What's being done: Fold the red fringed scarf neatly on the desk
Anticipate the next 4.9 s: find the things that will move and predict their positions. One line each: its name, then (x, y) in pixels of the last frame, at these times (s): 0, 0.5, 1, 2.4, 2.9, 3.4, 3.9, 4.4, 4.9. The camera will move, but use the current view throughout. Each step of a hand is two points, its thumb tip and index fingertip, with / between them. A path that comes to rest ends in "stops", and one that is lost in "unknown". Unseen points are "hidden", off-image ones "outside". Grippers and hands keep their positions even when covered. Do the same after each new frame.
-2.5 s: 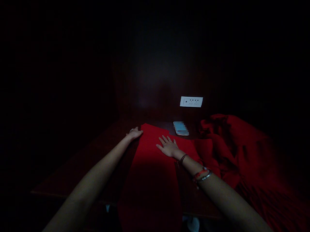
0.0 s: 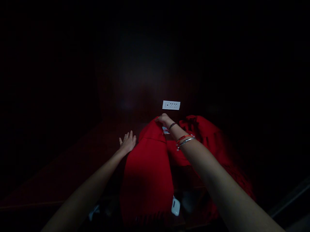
red fringed scarf: hidden (199, 156) (185, 153) (152, 155) (155, 153) (157, 150) (154, 155) (154, 157) (158, 157)
left hand: (135, 136)/(131, 131) (166, 143)/(162, 141) (158, 127)/(156, 124) (143, 137)/(140, 134) (151, 134)/(148, 135) (154, 125)/(150, 122) (140, 148)/(137, 141) (150, 149)/(144, 142) (155, 159)/(153, 148)

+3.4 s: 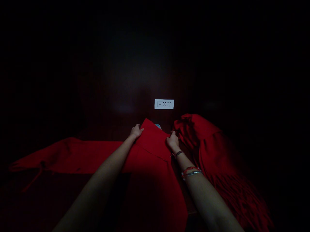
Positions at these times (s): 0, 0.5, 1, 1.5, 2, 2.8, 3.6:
red fringed scarf: (148, 158) (142, 166) (142, 167) (148, 167) (141, 172) (146, 170) (146, 170)
left hand: (143, 128)/(140, 125) (124, 158)/(123, 148) (137, 158)/(131, 149) (140, 172)/(140, 157) (126, 174)/(127, 160) (145, 168)/(140, 154) (141, 151)/(140, 142)
right hand: (169, 137)/(171, 131) (141, 155)/(142, 146) (137, 149)/(143, 145) (160, 133)/(159, 132) (134, 150)/(138, 140) (145, 148)/(146, 142) (153, 156)/(152, 149)

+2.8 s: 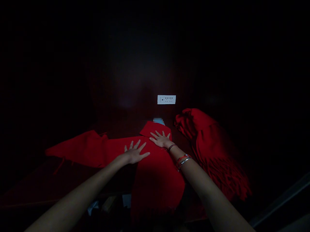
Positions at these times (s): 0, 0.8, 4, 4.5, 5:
red fringed scarf: (151, 156) (151, 156) (155, 153) (155, 150) (155, 149)
left hand: (151, 152)/(146, 142) (147, 140)/(146, 132) unknown
right hand: (150, 137)/(151, 133) (158, 143)/(156, 139) (171, 131)/(176, 124) (181, 124)/(177, 117) (181, 124)/(177, 115)

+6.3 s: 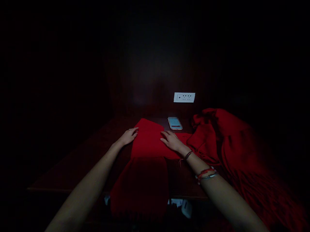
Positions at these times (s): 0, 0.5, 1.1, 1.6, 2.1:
left hand: (139, 133)/(140, 129) (148, 142)/(150, 132) (152, 149)/(154, 136) unknown
right hand: (161, 140)/(161, 133) (160, 150)/(159, 140) (163, 156)/(160, 157) (170, 158)/(169, 158) (165, 149)/(158, 145)

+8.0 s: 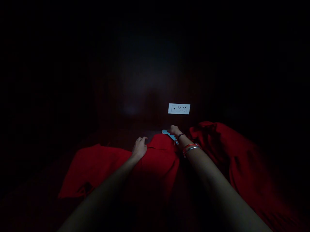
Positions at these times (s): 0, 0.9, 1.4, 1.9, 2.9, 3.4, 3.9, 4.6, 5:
red fringed scarf: (148, 166) (148, 165) (148, 167) (147, 169) (143, 174) (145, 181) (152, 193) (160, 197) (160, 190)
left hand: (144, 145)/(148, 139) (147, 146)/(154, 145) (145, 145)/(146, 148) unknown
right hand: (167, 131)/(169, 131) (156, 136)/(154, 132) (155, 150)/(152, 145) (153, 157)/(150, 151) (167, 152)/(168, 145) (179, 183)/(177, 164) (193, 227)/outside outside/(187, 199) (177, 189)/(181, 168)

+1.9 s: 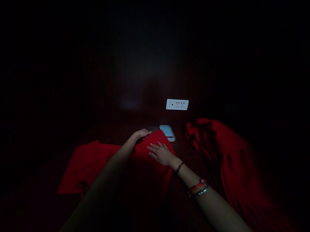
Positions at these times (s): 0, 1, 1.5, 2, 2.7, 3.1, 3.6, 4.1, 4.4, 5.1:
red fringed scarf: (144, 164) (141, 169) (141, 176) (147, 188) (155, 191) (155, 185) (155, 182) (160, 191) (162, 191) (147, 177)
right hand: (150, 154)/(147, 147) (163, 149)/(165, 142) (173, 179)/(172, 161) (183, 219)/(176, 223) (188, 226)/(179, 193) (171, 185)/(176, 165) (154, 179)/(161, 160) (171, 164)/(166, 155) (178, 158)/(171, 144) (159, 174)/(166, 158)

